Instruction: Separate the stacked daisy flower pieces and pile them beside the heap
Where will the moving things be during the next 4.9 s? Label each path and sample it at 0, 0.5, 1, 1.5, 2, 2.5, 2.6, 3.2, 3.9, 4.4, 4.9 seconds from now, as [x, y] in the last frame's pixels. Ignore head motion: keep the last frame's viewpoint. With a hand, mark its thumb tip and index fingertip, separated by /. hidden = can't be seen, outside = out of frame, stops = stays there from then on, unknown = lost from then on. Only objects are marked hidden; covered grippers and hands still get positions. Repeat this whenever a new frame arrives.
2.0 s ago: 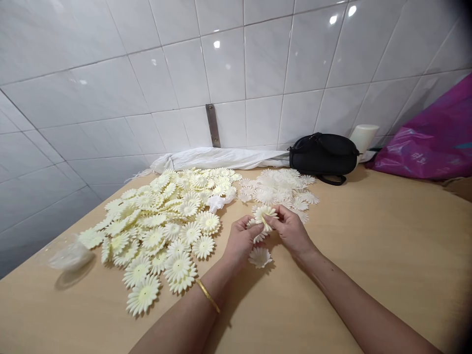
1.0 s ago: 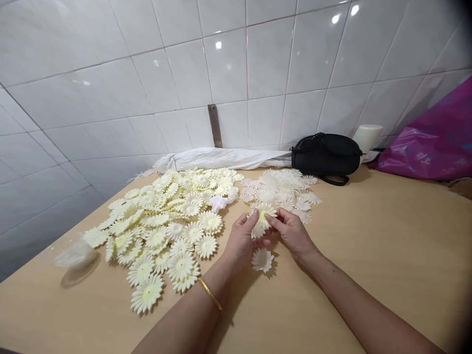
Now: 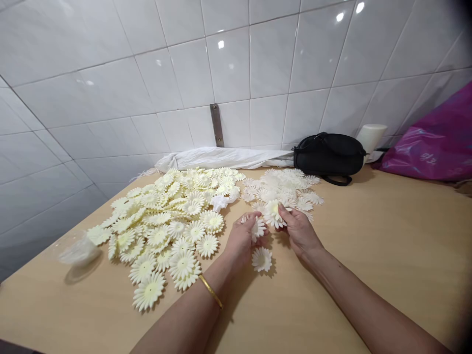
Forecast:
stack of pale yellow daisy pieces: [271, 215] [268, 222] [267, 222] [244, 209] [258, 227] [260, 227] [259, 227] [260, 228] [263, 224] [252, 214] [251, 216]
thin white daisy layer: hidden hidden [277, 237] [273, 223] [284, 217] [283, 216] [284, 218] hidden hidden hidden hidden
left hand: [259, 213]/[263, 215] [271, 223]/[263, 219] [269, 216]/[265, 221] [249, 207]/[245, 210] [261, 227]/[257, 210] [263, 224]/[259, 213] [263, 224]/[258, 213] [266, 226]/[261, 214] [268, 216]/[264, 222] [258, 216]/[251, 214] [259, 216]/[252, 213]
right hand: [277, 205]/[278, 218] [269, 212]/[275, 226] [272, 212]/[272, 227] [271, 216]/[275, 217] [282, 202]/[289, 217] [284, 200]/[291, 218] [286, 200]/[296, 221] [291, 201]/[295, 205] [265, 220]/[274, 228] [274, 215]/[281, 222] [281, 204]/[298, 221]

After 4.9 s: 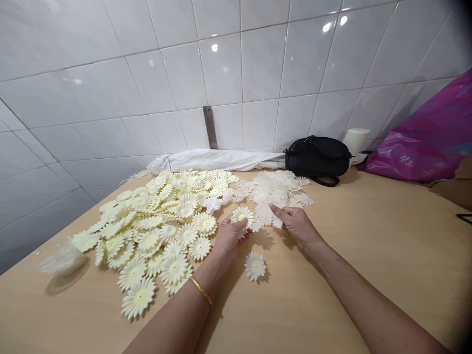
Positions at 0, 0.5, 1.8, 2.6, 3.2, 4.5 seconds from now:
stack of pale yellow daisy pieces: [243, 217] [248, 218] [247, 220] [254, 222] [255, 227] [252, 231]
thin white daisy layer: [265, 216] [265, 228] hidden hidden hidden hidden
left hand: [251, 218]/[244, 215] [256, 219]/[253, 214] [257, 220]/[253, 219] [256, 214]/[261, 223] [259, 218]/[256, 231] [260, 223]/[255, 218]
right hand: [272, 205]/[289, 221] [265, 218]/[274, 224] [273, 210]/[272, 207] [259, 220]/[262, 225] [259, 216]/[271, 229] [269, 210]/[276, 221]

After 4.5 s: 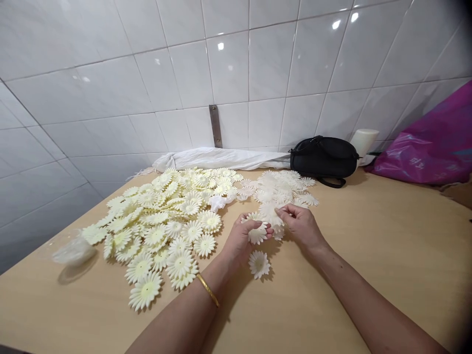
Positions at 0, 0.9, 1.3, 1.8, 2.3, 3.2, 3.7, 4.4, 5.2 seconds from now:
stack of pale yellow daisy pieces: [257, 230] [262, 231] [264, 223] [264, 229] [268, 232] [256, 229] [264, 222] [274, 210] [284, 206]
left hand: [265, 222]/[260, 217] [260, 211]/[270, 227] [265, 220]/[267, 223] [272, 226]/[270, 233] [276, 225]/[272, 238] [258, 211]/[256, 225] [270, 224]/[266, 226] [265, 216]/[261, 225] [266, 221]/[251, 227]
right hand: [275, 210]/[281, 221] [260, 226]/[259, 226] [274, 210]/[279, 222] [262, 222]/[264, 223] [267, 213]/[282, 227] [298, 200]/[295, 203] [272, 209]/[268, 207] [280, 204]/[287, 214] [288, 200]/[293, 208]

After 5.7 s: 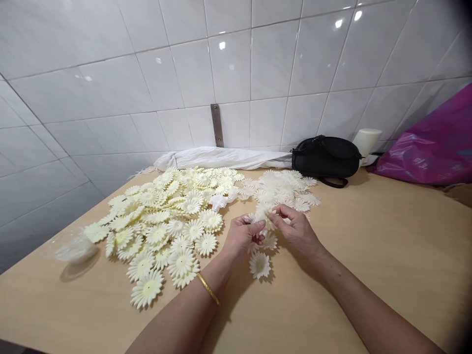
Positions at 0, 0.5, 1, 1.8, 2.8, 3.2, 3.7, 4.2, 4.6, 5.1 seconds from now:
stack of pale yellow daisy pieces: [265, 216] [275, 212] [273, 214] [268, 221] [246, 210] [260, 220] [229, 207] [253, 223] [260, 226] [264, 225]
small white daisy piece: [260, 265] [260, 265] [260, 265] [260, 265] [260, 265] [260, 265] [261, 273] [286, 240] hidden hidden
left hand: [270, 222]/[264, 223] [265, 217]/[258, 224] [269, 225]/[264, 221] [264, 213]/[265, 217] [248, 205]/[246, 206] [262, 211]/[263, 210] [229, 198]/[229, 200] [257, 212]/[258, 215] [256, 210]/[270, 219] [256, 211]/[255, 215]
right hand: [270, 214]/[274, 222] [278, 207]/[283, 216] [277, 209]/[282, 220] [268, 216]/[273, 225] [275, 208]/[279, 219] [270, 211]/[268, 219] [252, 258]/[253, 261] [276, 214]/[275, 209] [264, 221]/[264, 224] [268, 218]/[273, 225]

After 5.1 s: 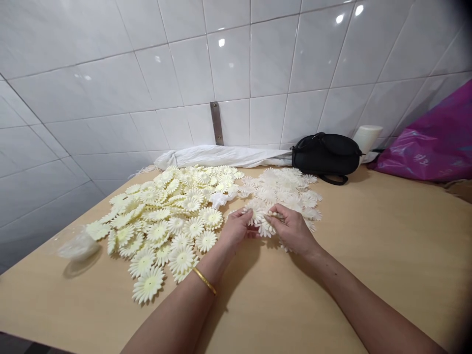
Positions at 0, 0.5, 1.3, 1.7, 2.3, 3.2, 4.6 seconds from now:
stack of pale yellow daisy pieces: [263, 222] [266, 267] stops
bunch of white daisy layers: hidden [250, 211] [263, 222] [262, 220] [263, 223] [255, 218] [268, 222]
left hand: [256, 208]/[255, 212] [257, 211]/[254, 215] [265, 210]/[263, 226] [260, 207]/[264, 226] [269, 217]/[263, 221] [261, 219]/[254, 213] [269, 218]/[267, 222]
right hand: [268, 215]/[273, 222] [266, 220]/[260, 224] [262, 218]/[261, 227] [270, 207]/[272, 220] [272, 207]/[276, 219] [273, 207]/[284, 219] [267, 210]/[283, 223]

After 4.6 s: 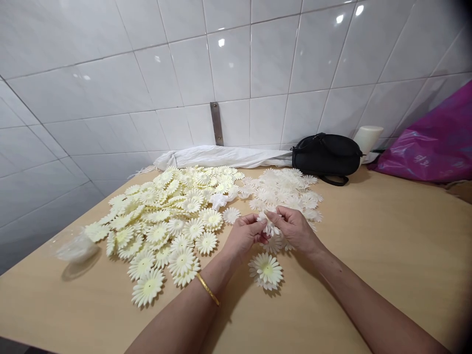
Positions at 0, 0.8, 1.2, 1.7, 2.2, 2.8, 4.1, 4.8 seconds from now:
stack of pale yellow daisy pieces: [267, 270] [267, 270] [267, 270] [267, 270] [267, 270] [267, 270] [243, 216] [246, 215]
bunch of white daisy layers: [268, 224] [265, 214] [270, 218] [264, 227] [264, 221] hidden hidden hidden
left hand: [270, 220]/[268, 224] [263, 216]/[255, 219] [258, 223]/[259, 210] [262, 216]/[258, 222] [257, 212]/[251, 207] [261, 224]/[252, 220] [254, 212]/[250, 213] [263, 220]/[256, 218]
right hand: [267, 212]/[283, 224] [275, 207]/[280, 216] [276, 204]/[287, 220] [266, 214]/[278, 227] [273, 211]/[266, 207] [276, 216]/[275, 205] [270, 214]/[272, 224] [264, 222]/[262, 224]

